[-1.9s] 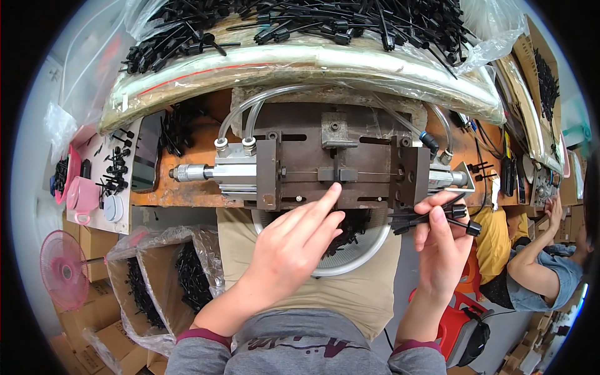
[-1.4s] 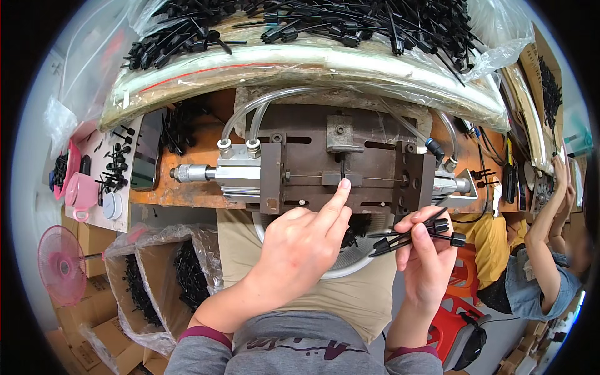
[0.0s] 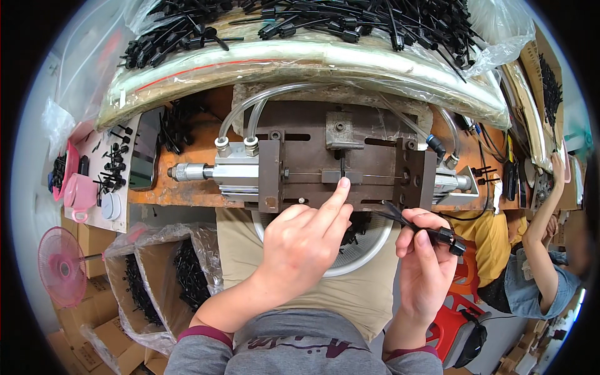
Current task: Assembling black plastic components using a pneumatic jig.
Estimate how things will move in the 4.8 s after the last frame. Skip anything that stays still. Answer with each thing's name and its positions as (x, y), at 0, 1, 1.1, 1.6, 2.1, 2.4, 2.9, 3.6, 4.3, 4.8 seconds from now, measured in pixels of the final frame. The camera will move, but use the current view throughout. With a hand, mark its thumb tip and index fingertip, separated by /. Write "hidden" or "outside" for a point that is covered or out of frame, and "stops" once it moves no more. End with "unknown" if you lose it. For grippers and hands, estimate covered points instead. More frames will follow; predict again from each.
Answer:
bunch of black plastic stems: (429, 232) (408, 247) (407, 248) (409, 268) (393, 273) hidden hidden hidden hidden hidden
black plastic stem with cap: hidden (352, 200) (342, 183) (345, 172) (344, 191) hidden hidden hidden hidden hidden
black plastic stem with cap: hidden hidden hidden hidden (391, 256) (358, 210) (344, 170) (344, 188) hidden hidden
black plastic stem with cap: hidden hidden hidden hidden (399, 296) (390, 277) (421, 267) (371, 221) (347, 178) (340, 172)
left hand: (343, 226)/(345, 209) (341, 256)/(357, 231) (338, 245)/(349, 222) (336, 230)/(339, 213) (357, 285)/(369, 252) (346, 266)/(355, 244) (338, 228)/(342, 211) (333, 252)/(337, 234) (333, 293)/(338, 272) (337, 350)/(350, 324)
right hand: (423, 235)/(417, 217) (395, 238)/(389, 220) (393, 240)/(392, 223) (382, 254)/(397, 245) (374, 253)/(384, 260) (360, 254)/(380, 247) (381, 320)/(427, 248) (352, 255)/(364, 242) (341, 227)/(343, 212) (336, 223)/(338, 209)

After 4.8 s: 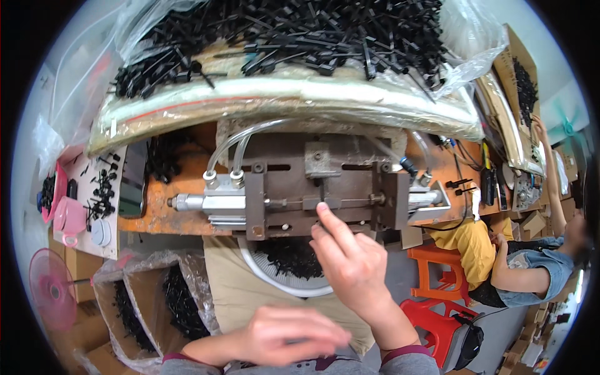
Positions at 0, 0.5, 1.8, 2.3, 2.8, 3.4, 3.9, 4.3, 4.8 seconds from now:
black plastic stem with cap: (322, 197) (312, 212) hidden hidden hidden hidden hidden hidden hidden
bunch of black plastic stems: hidden hidden hidden hidden (336, 25) (430, 31) (318, 234) (312, 246) (311, 246)
left hand: (333, 361)/(342, 337) outside (326, 332)/(336, 300) (317, 316)/(324, 286) (322, 312)/(331, 283) (335, 288)/(342, 248) (305, 226)/(346, 229) (318, 247)/(334, 242) (319, 252)/(334, 250)
right hand: (321, 245)/(322, 232) (309, 268)/(314, 260) (366, 240)/(372, 235) (351, 60)/(322, 22) (337, 39)/(330, 22) (388, 22)/(397, 16) (335, 271)/(320, 250) (328, 283)/(325, 267) (320, 286)/(326, 272)

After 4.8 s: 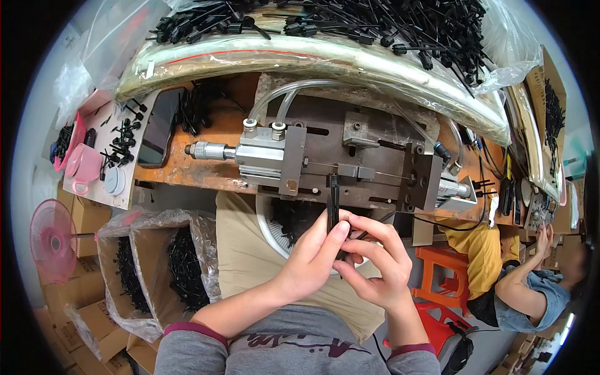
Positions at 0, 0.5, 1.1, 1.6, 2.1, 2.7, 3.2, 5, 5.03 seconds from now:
bunch of black plastic stems: (335, 216) (320, 203) (363, 265) (363, 241) (367, 236) (360, 239) (344, 283) (322, 234) (321, 234)
black plastic stem with cap: hidden hidden (365, 202) (357, 173) (356, 169) (357, 169) (346, 210) hidden hidden
black plastic stem with cap: hidden (400, 212) (404, 222) (407, 214) (394, 212) (432, 232) (381, 203) hidden hidden
left hand: (343, 222)/(357, 224) (337, 225)/(338, 219) (338, 248)/(368, 228) (340, 228)/(357, 204) (343, 223)/(354, 200) (344, 222)/(353, 200) (337, 268)/(348, 243) (322, 232)/(342, 230) (324, 235)/(344, 233)
right hand: (337, 260)/(347, 243) (394, 245)/(390, 237) (385, 250)/(393, 231) (394, 233)/(395, 217) (379, 241)/(386, 221) (422, 264)/(436, 251) (376, 229)/(387, 224) (337, 276)/(332, 254) (337, 278)/(330, 253)

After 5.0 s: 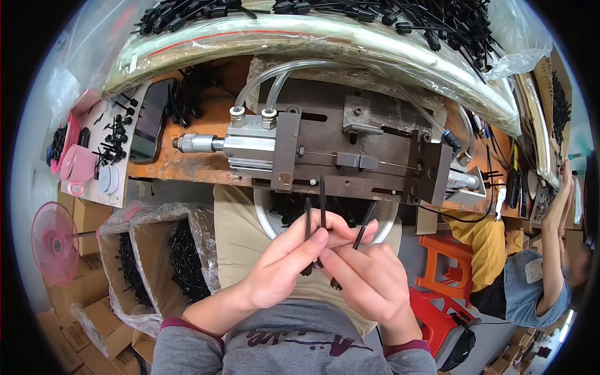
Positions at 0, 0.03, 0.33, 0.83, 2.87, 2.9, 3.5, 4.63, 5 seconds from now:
black plastic stem with cap: (363, 230) (363, 229) (363, 189) (359, 164) hidden hidden hidden hidden hidden
black plastic stem with cap: (307, 234) (308, 234) (288, 223) (285, 224) (381, 259) (381, 258) (373, 262) hidden hidden
left hand: (321, 229)/(343, 226) (323, 231)/(345, 228) (302, 222)/(324, 197) (316, 241)/(325, 198) (352, 287)/(368, 267) (351, 291)/(368, 271) (341, 302)/(352, 289) (154, 65)/(146, 55) outside
right hand: (338, 274)/(332, 252) (338, 276)/(330, 251) (363, 244)/(365, 214) (354, 227)/(354, 190) (408, 244)/(407, 229) (410, 240)/(405, 227) (419, 226)/(398, 222) (367, 241)/(369, 220) (363, 256)/(363, 241)

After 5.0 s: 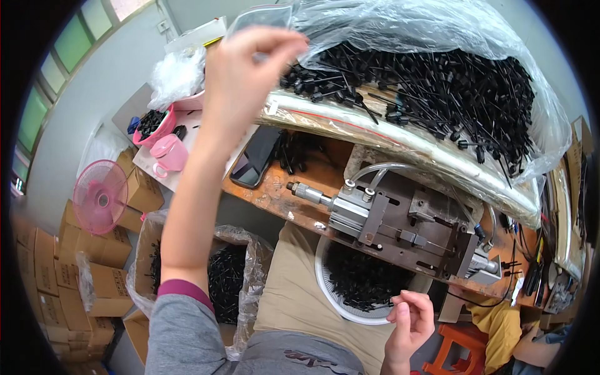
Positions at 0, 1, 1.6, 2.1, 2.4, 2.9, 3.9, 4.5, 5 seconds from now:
bunch of black plastic stems: hidden hidden hidden (412, 106) (420, 110) (439, 119) (505, 153) (464, 257) (461, 273)
black plastic stem with cap: hidden hidden hidden hidden hidden hidden hidden (414, 253) (412, 236)
black plastic stem with cap: hidden hidden hidden hidden hidden hidden hidden (450, 255) (447, 274)
black plastic stem with cap: hidden hidden hidden hidden hidden hidden hidden (478, 247) (477, 261)
left hand: (300, 54)/(304, 47) (378, 322)/(406, 282) (374, 319)/(396, 284) (370, 325)/(392, 299) (369, 322)/(387, 290) (372, 322)/(389, 290) (396, 289)/(410, 263) (398, 290)/(412, 275) (398, 274)/(406, 259)
right hand: (400, 304)/(404, 293) (512, 272)/(512, 274) (525, 237)/(529, 232) (423, 117)/(424, 92) (427, 124)/(433, 109) (443, 129)/(453, 117) (515, 151)/(503, 138) (469, 264)/(471, 245) (467, 282)/(468, 263)

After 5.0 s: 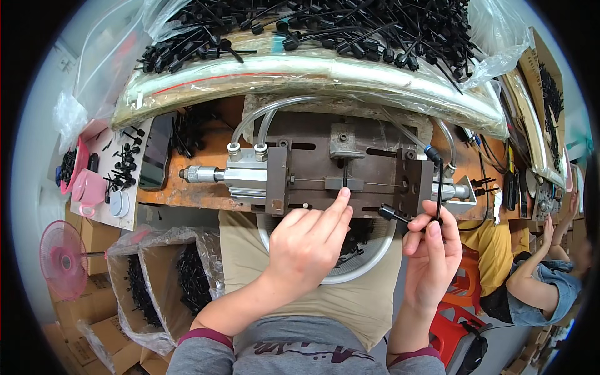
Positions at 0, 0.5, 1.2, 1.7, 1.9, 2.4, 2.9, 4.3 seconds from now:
bunch of black plastic stems: (422, 216) (422, 228) (422, 237) (417, 243) (414, 242) (422, 239) (388, 250) hidden
black plastic stem with cap: (345, 182) (345, 181) (356, 231) (346, 258) (341, 256) (89, 28) hidden hidden
black plastic stem with cap: (403, 219) (401, 232) (400, 242) (394, 250) (391, 249) (404, 250) (368, 264) (348, 180)
black plastic stem with cap: (440, 195) (439, 203) (440, 205) (435, 210) (432, 209) (439, 213) (407, 218) (441, 214)
left hand: (342, 232)/(345, 213) (343, 232)/(346, 215) (341, 275)/(341, 253) (325, 305)/(330, 281) (323, 303)/(327, 276) (107, 32)/(92, 15) (336, 291)/(364, 247) (336, 230)/(344, 215)
right hand: (433, 226)/(428, 199) (434, 234)/(424, 209) (435, 238)/(423, 216) (430, 246)/(416, 222) (428, 245)/(415, 221) (436, 242)/(427, 222) (410, 246)/(390, 224) (439, 264)/(448, 230)

